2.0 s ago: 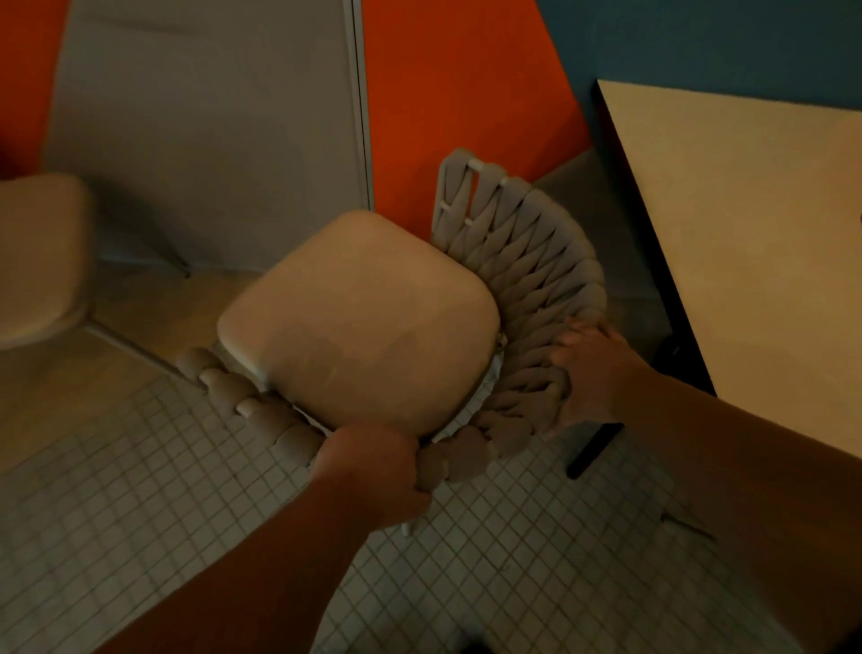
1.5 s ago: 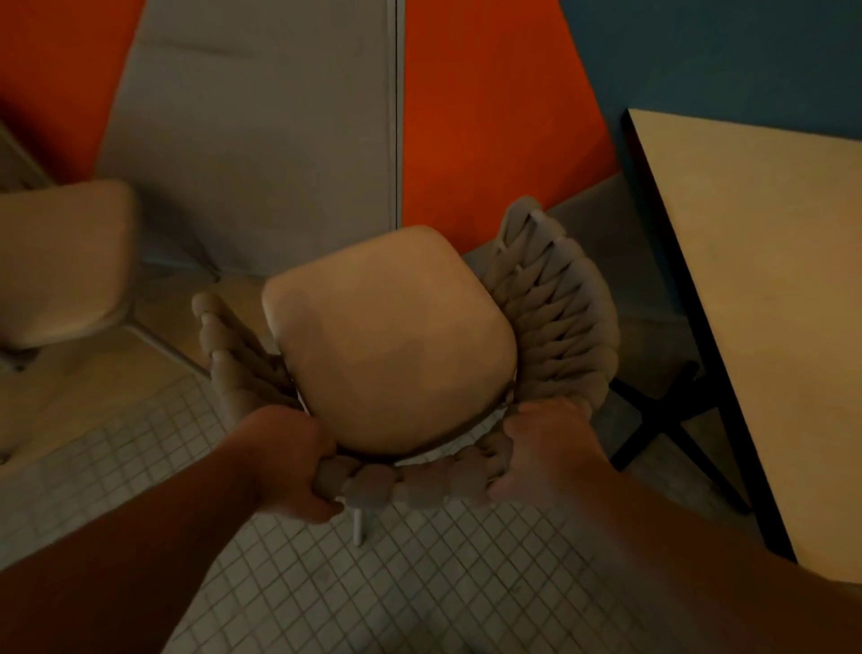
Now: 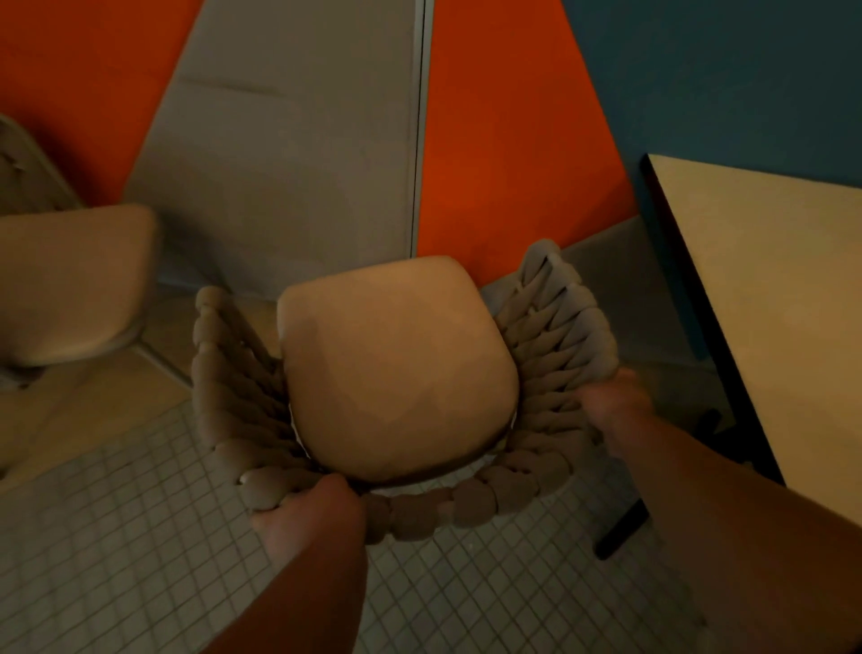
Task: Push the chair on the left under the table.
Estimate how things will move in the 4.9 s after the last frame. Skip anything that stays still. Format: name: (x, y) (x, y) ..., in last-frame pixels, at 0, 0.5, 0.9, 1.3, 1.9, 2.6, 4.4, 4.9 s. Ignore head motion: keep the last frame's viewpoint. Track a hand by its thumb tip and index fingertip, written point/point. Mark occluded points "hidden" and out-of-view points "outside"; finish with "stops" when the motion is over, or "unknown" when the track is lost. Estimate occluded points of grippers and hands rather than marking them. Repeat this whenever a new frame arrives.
beige woven-back chair: hidden (419, 386) (435, 390) (444, 370) (440, 367) (431, 363) (413, 370) (411, 367)

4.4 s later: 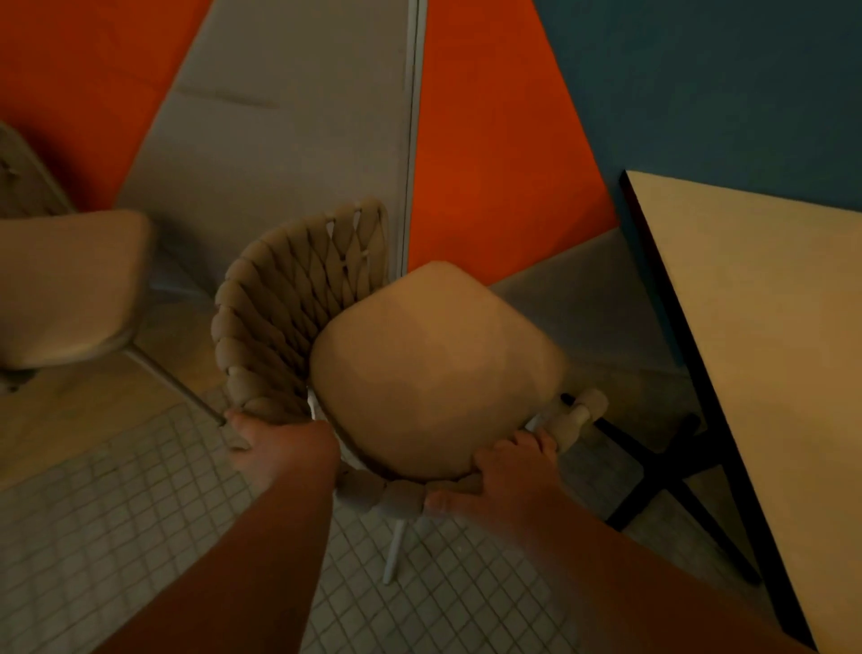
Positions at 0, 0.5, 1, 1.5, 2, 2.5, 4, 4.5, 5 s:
beige woven-back chair: (404, 371) (400, 371) (403, 373) (434, 375) (429, 367) (426, 362) (433, 364) (437, 355) (437, 355)
right hand: (424, 499)/(471, 487) (535, 389)/(594, 374) (527, 423)/(569, 406) (513, 476)/(546, 486) (485, 470)/(557, 488) (428, 526)/(483, 510) (390, 476)/(446, 489) (439, 467)/(507, 393) (627, 564)/(668, 375)

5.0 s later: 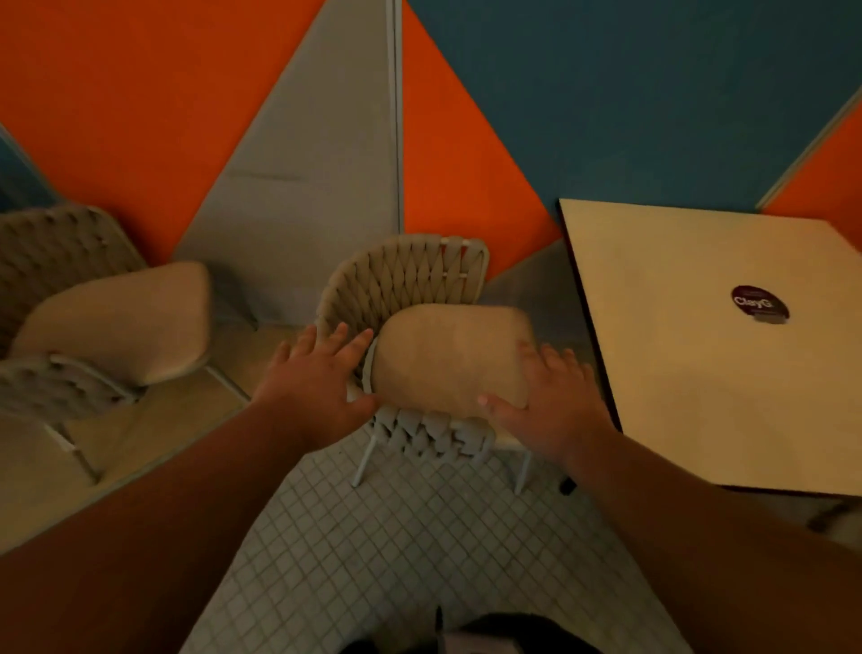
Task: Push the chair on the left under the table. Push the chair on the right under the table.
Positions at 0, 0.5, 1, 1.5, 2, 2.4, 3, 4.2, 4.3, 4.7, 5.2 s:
left hand: (385, 391)/(367, 320) (490, 499)/(512, 417) outside outside outside outside outside outside outside unknown
right hand: (482, 394)/(520, 340) (606, 623)/(701, 580) outside outside outside outside outside outside outside outside outside

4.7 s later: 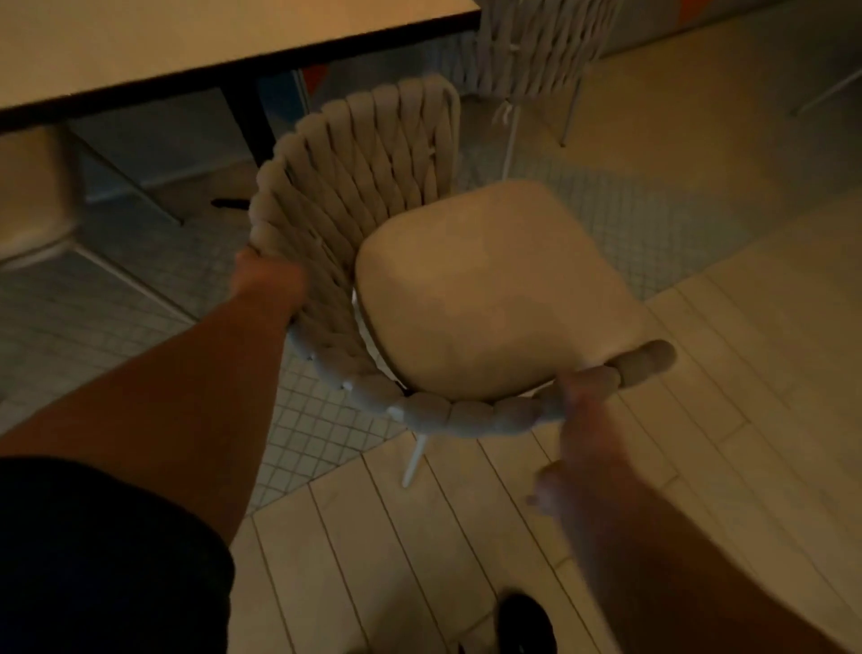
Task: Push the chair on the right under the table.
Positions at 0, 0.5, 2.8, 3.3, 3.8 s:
beige woven-back chair: (466, 284) (464, 277) hidden (465, 311) (463, 304)
right hand: (575, 366)/(603, 402) (493, 381)/(504, 385) unknown

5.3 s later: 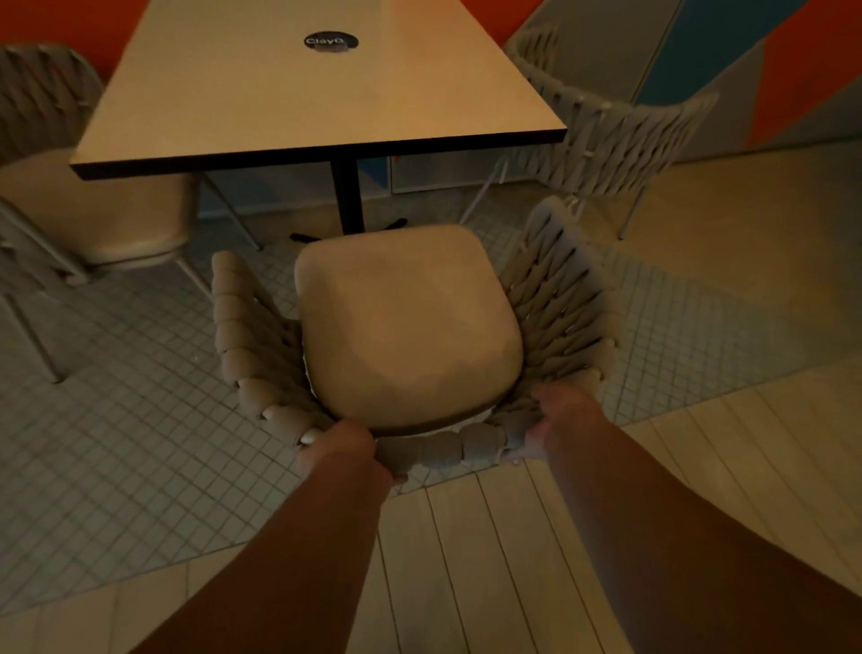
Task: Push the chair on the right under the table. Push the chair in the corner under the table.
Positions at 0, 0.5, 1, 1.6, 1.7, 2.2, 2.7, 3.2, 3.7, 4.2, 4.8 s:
beige woven-back chair: (415, 340) (375, 318) stops
beige woven-back chair: (609, 135) (609, 135) (609, 135) (609, 135) (609, 135) (609, 135) (609, 135) (609, 135) (609, 135) (592, 112) (612, 138)
left hand: (358, 433)/(354, 433) (393, 414)/(249, 380) outside/(519, 262) outside/(833, 97) outside outside outside (822, 29)/outside (661, 103)/(624, 70) (644, 125)/(606, 137) (745, 136)/(714, 148)
right hand: (515, 388)/(523, 414) (578, 365)/(677, 391) outside outside outside outside outside outside (707, 81)/(698, 64) (674, 102)/(678, 121) (748, 91)/(740, 117)

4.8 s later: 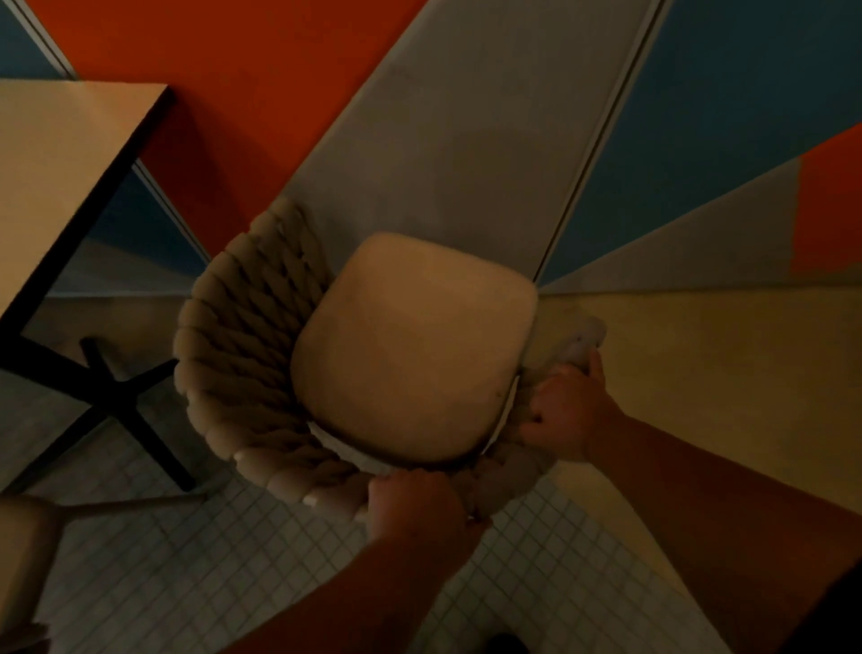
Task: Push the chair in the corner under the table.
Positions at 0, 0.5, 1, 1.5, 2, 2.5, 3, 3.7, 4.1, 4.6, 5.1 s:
beige woven-back chair: (388, 357) (404, 360) (413, 365) (405, 371) (390, 382) (397, 385) (403, 383) (399, 368) (380, 364) stops
left hand: (488, 517)/(438, 507) (532, 493)/(478, 447) (247, 371)/(204, 313) (256, 416)/(181, 369) (302, 495)/(197, 479) (321, 489)/(233, 462) (219, 514)/(241, 394) (275, 521)/(272, 446) (344, 531)/(285, 463) (410, 531)/(328, 491) (304, 565)/(275, 447)
right hand: (519, 420)/(536, 433) (549, 413)/(549, 381) (543, 435)/(566, 432) (568, 399)/(580, 397) (560, 344)/(584, 336) (499, 408)/(538, 361) (321, 582)/(387, 469) (397, 553)/(453, 498) (464, 520)/(470, 443) (517, 487)/(501, 410) (489, 405)/(560, 383)

